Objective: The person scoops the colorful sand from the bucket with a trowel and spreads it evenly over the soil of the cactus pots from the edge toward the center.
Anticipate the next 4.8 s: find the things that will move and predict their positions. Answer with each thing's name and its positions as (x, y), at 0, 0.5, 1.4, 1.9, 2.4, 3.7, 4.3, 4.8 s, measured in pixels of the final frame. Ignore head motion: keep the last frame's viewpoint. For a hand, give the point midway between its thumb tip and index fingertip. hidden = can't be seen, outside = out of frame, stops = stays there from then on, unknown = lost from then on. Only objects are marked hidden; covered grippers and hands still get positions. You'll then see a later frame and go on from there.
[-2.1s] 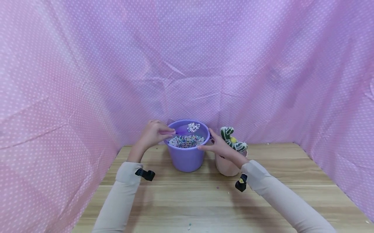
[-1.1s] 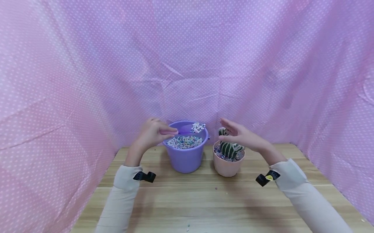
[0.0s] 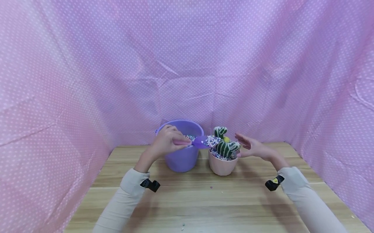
purple trowel with pink handle: (199, 142) (201, 149) (213, 155) (214, 156) (214, 156) (215, 157) (218, 159) (219, 159)
left hand: (187, 145) (191, 152) (204, 156) (205, 156) (207, 157) (208, 158) (210, 159) (212, 160)
right hand: (237, 145) (230, 149) (231, 150) (231, 151) (231, 151) (232, 150) (232, 153) (230, 155)

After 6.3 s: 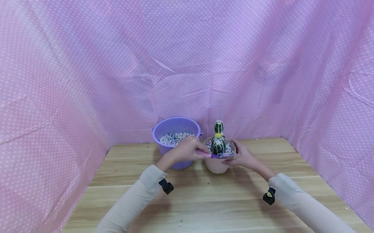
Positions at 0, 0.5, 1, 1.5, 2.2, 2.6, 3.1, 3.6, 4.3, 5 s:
purple trowel with pink handle: (216, 157) (214, 157) (216, 154) (217, 154) (219, 151) (218, 148) (211, 136) (187, 125) (173, 135) (173, 138)
left hand: (209, 158) (208, 158) (209, 157) (210, 155) (211, 153) (209, 150) (200, 139) (176, 131) (164, 135) (166, 138)

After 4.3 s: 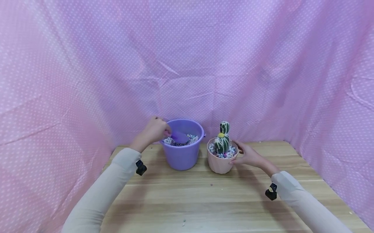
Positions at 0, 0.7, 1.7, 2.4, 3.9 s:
purple trowel with pink handle: (178, 136) (178, 139) (180, 133) (193, 134) (214, 154)
left hand: (168, 135) (170, 139) (170, 136) (181, 138) (206, 155)

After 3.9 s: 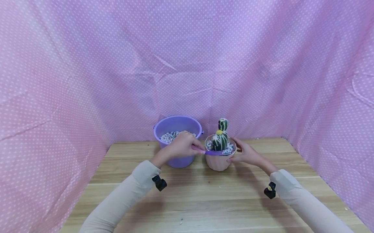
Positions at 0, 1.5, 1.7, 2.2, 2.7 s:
purple trowel with pink handle: (212, 153) (208, 150) (206, 148) (188, 128) (175, 134)
left hand: (204, 154) (198, 150) (195, 148) (177, 132) (168, 134)

